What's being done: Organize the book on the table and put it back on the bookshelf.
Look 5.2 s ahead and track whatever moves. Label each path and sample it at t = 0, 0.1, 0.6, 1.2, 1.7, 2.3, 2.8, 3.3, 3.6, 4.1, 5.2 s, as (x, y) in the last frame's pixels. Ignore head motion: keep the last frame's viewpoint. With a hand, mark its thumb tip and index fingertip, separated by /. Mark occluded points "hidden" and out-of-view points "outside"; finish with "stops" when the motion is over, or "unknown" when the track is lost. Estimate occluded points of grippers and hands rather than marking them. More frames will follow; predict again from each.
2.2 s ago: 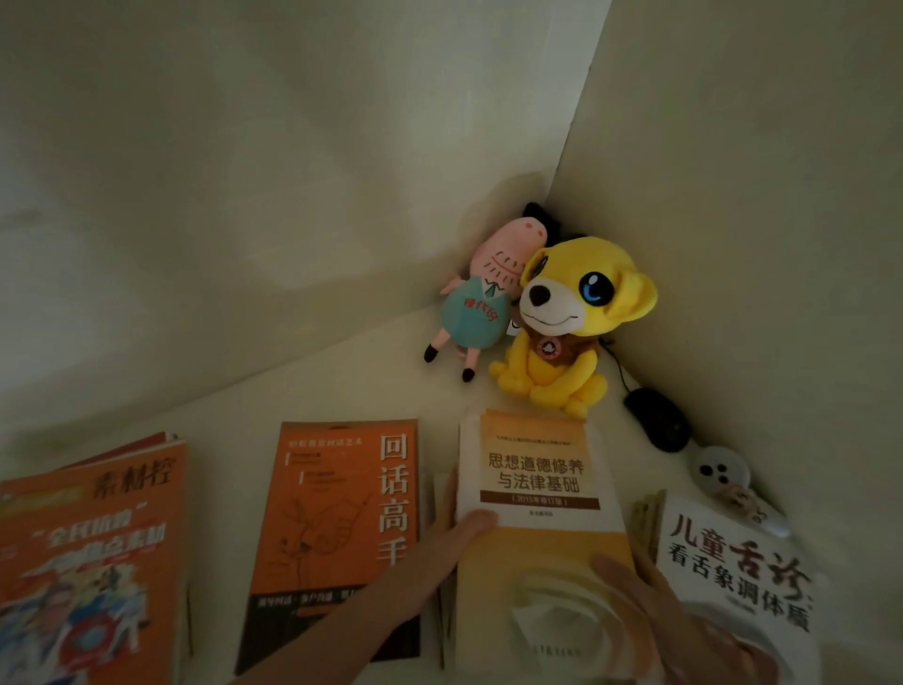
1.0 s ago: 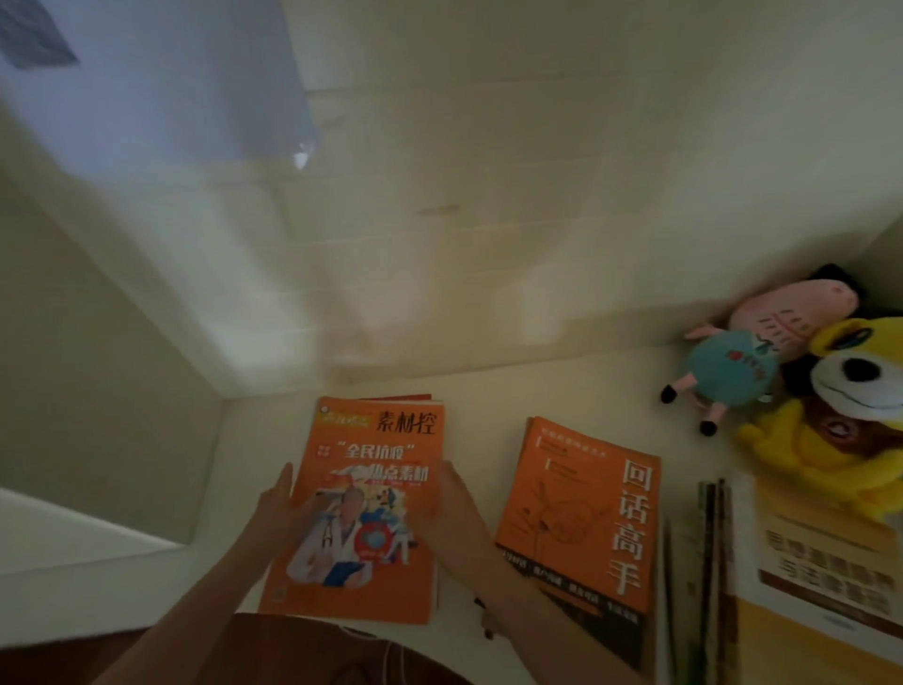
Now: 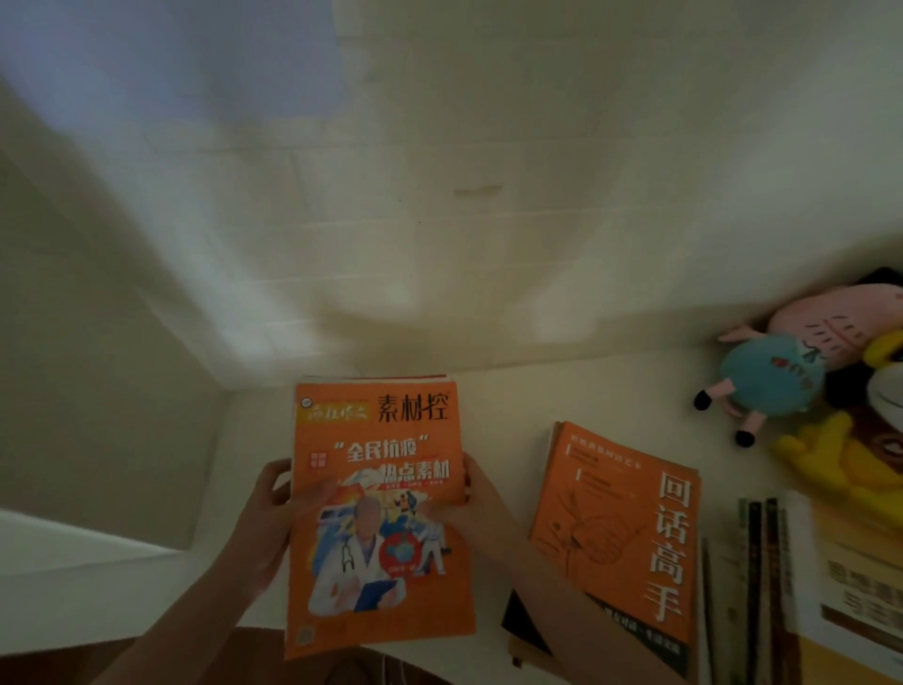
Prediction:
orange magazine stack with doctor cover: (378, 508) (372, 498) (391, 466) (397, 453) (381, 510) hidden hidden hidden hidden hidden hidden
left hand: (336, 494)/(318, 466) (331, 499)/(309, 459) (351, 521)/(327, 452) (336, 469)/(254, 399) (297, 551)/(181, 396) unknown
right hand: (423, 518)/(439, 467) (429, 505)/(456, 439) (443, 506)/(458, 456) (455, 481)/(484, 416) (468, 492)/(549, 355) unknown

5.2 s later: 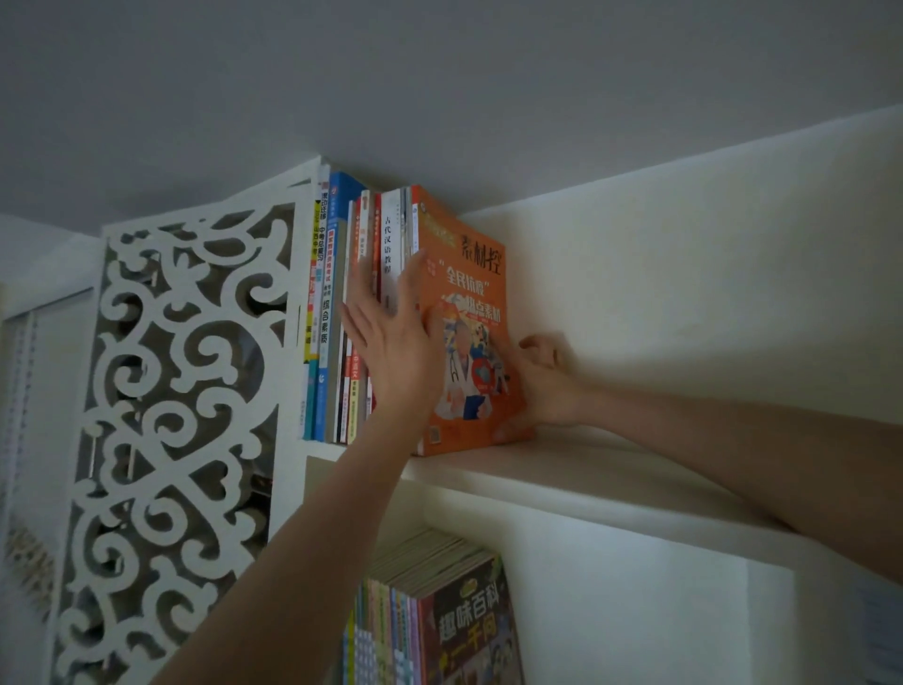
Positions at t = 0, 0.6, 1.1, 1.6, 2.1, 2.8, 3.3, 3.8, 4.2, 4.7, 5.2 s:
left hand: (433, 302)/(417, 248) (472, 401)/(466, 315) (657, 412)/(664, 283) unknown
right hand: (480, 443)/(490, 323) (488, 446)/(505, 327) (663, 458)/(654, 247) unknown

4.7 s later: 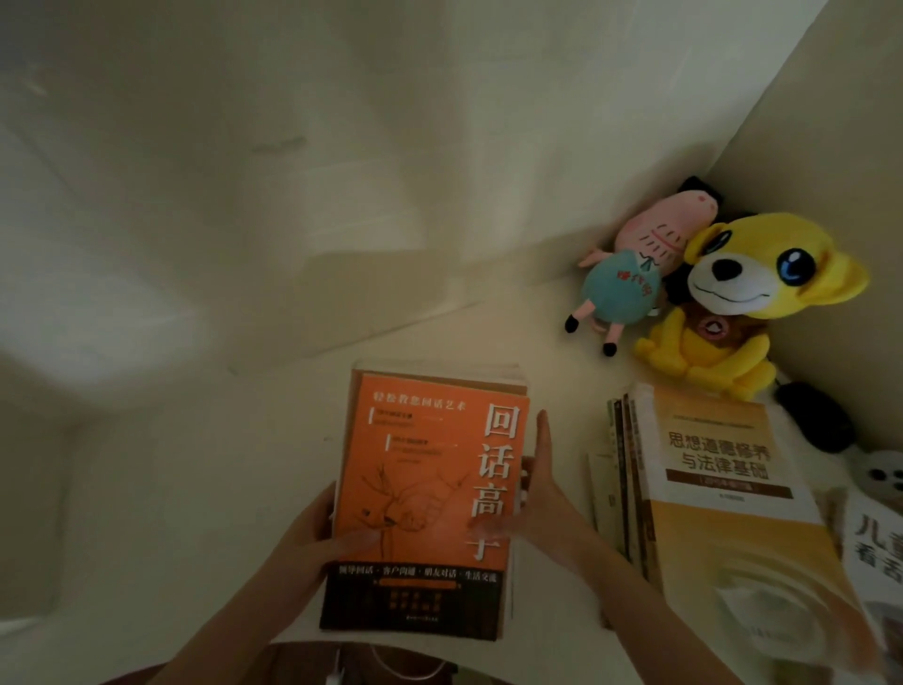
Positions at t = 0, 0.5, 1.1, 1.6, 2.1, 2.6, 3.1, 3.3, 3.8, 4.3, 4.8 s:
book stack with orange and black cover: (427, 501) (421, 471) (422, 463) (409, 454) hidden hidden hidden hidden hidden hidden hidden
left hand: (384, 551)/(382, 487) (377, 515)/(373, 469) (377, 486)/(335, 397) (374, 468)/(290, 361) (100, 433)/outside unknown
right hand: (479, 534)/(539, 413) (461, 506)/(490, 495) (463, 505)/(500, 459) (465, 484)/(556, 382) (428, 426)/(638, 139) unknown

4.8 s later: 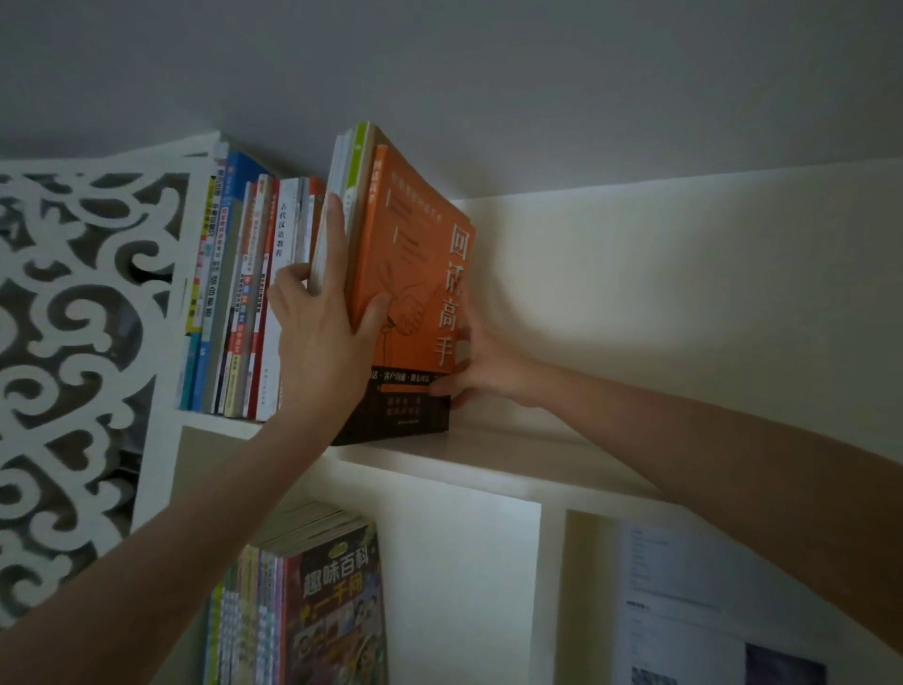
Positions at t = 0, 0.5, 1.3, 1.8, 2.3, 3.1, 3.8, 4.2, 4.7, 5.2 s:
book stack with orange and black cover: (398, 297) (379, 306) (383, 314) (383, 314) (388, 316) (499, 352) hidden hidden hidden hidden
left hand: (384, 285)/(324, 200) (359, 291)/(301, 217) (405, 307)/(330, 244) (409, 331)/(339, 246) (383, 371)/(381, 297) (833, 554)/(762, 392) unknown
right hand: (432, 396)/(455, 280) (419, 427)/(424, 307) (430, 429)/(425, 320) (428, 426)/(431, 317) (406, 417)/(429, 317) (806, 513)/(853, 313) unknown

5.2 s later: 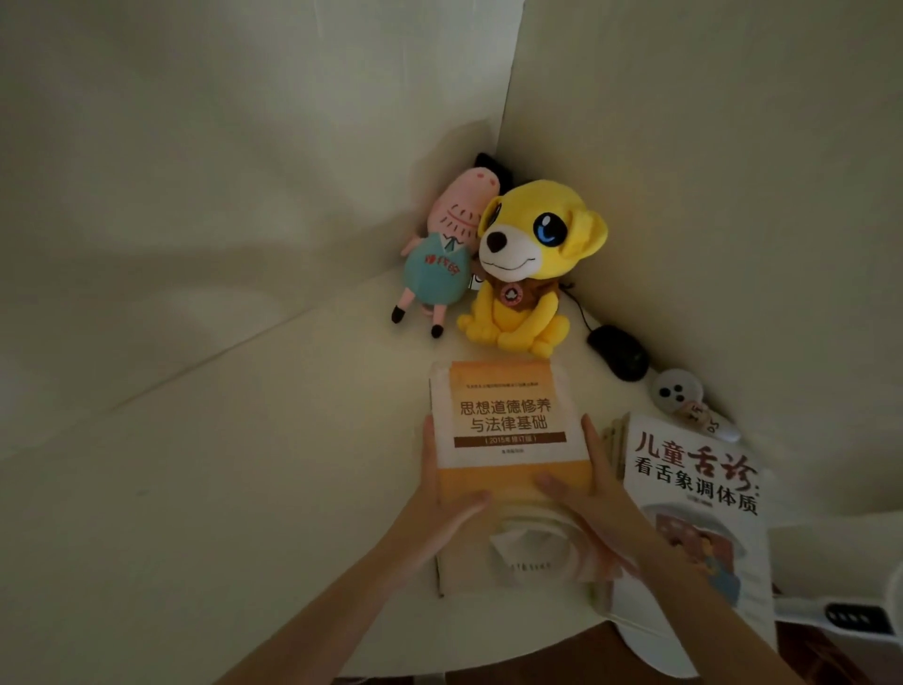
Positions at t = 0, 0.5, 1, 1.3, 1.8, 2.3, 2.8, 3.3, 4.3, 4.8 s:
book stack with yellow and white cover: (514, 473) (485, 487) (414, 510) (387, 522) (295, 489) (275, 480) (267, 496) stops
left hand: (504, 485)/(445, 409) (461, 516)/(413, 436) (388, 551)/(338, 456) (358, 597)/(353, 513) (263, 549)/(205, 475) (234, 537)/(226, 484) (239, 506)/(221, 451) (241, 496)/(229, 476) (460, 512)/(458, 434) (469, 511)/(456, 438)
right hand: (539, 475)/(584, 415) (511, 494)/(577, 427) (430, 511)/(490, 437) (412, 519)/(491, 427) (313, 518)/(365, 455) (327, 518)/(341, 467) (282, 468)/(327, 433) (302, 459)/(348, 440) (528, 463)/(566, 417) (540, 476)/(565, 408)

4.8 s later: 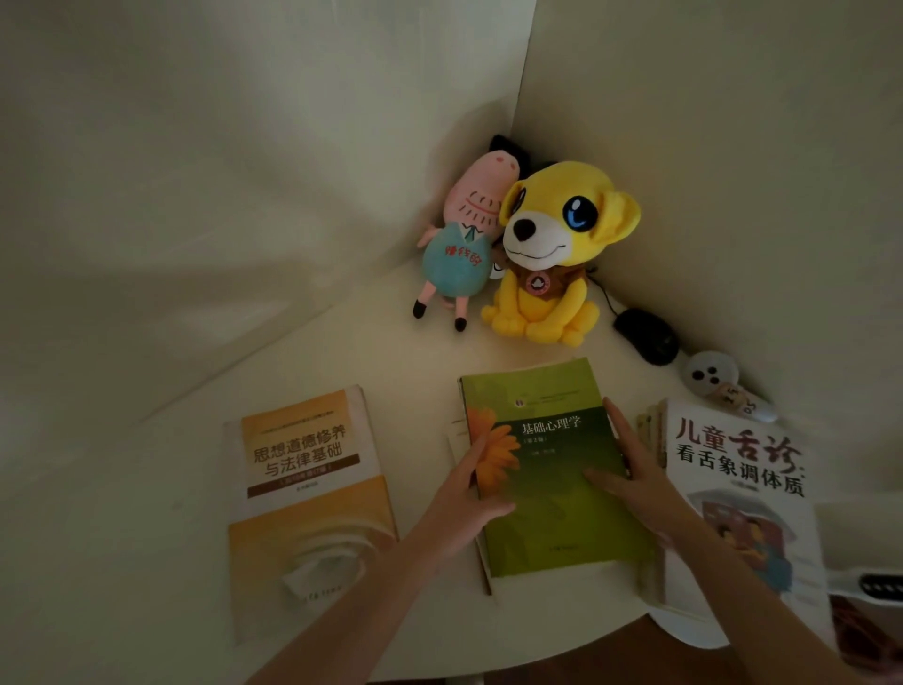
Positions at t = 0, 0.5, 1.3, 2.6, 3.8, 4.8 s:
book stack with green flower cover: (550, 463) (549, 472) (552, 492) (568, 432) (537, 419) (338, 491)
left hand: (515, 510)/(493, 435) (510, 511)/(488, 434) (511, 528)/(488, 467) (510, 464)/(530, 398) (503, 463)/(499, 367) (287, 551)/(257, 444)
right hand: (582, 469)/(602, 399) (582, 481)/(600, 400) (581, 503)/(613, 419) (602, 473)/(612, 426) (583, 461)/(590, 412) (390, 498)/(374, 435)

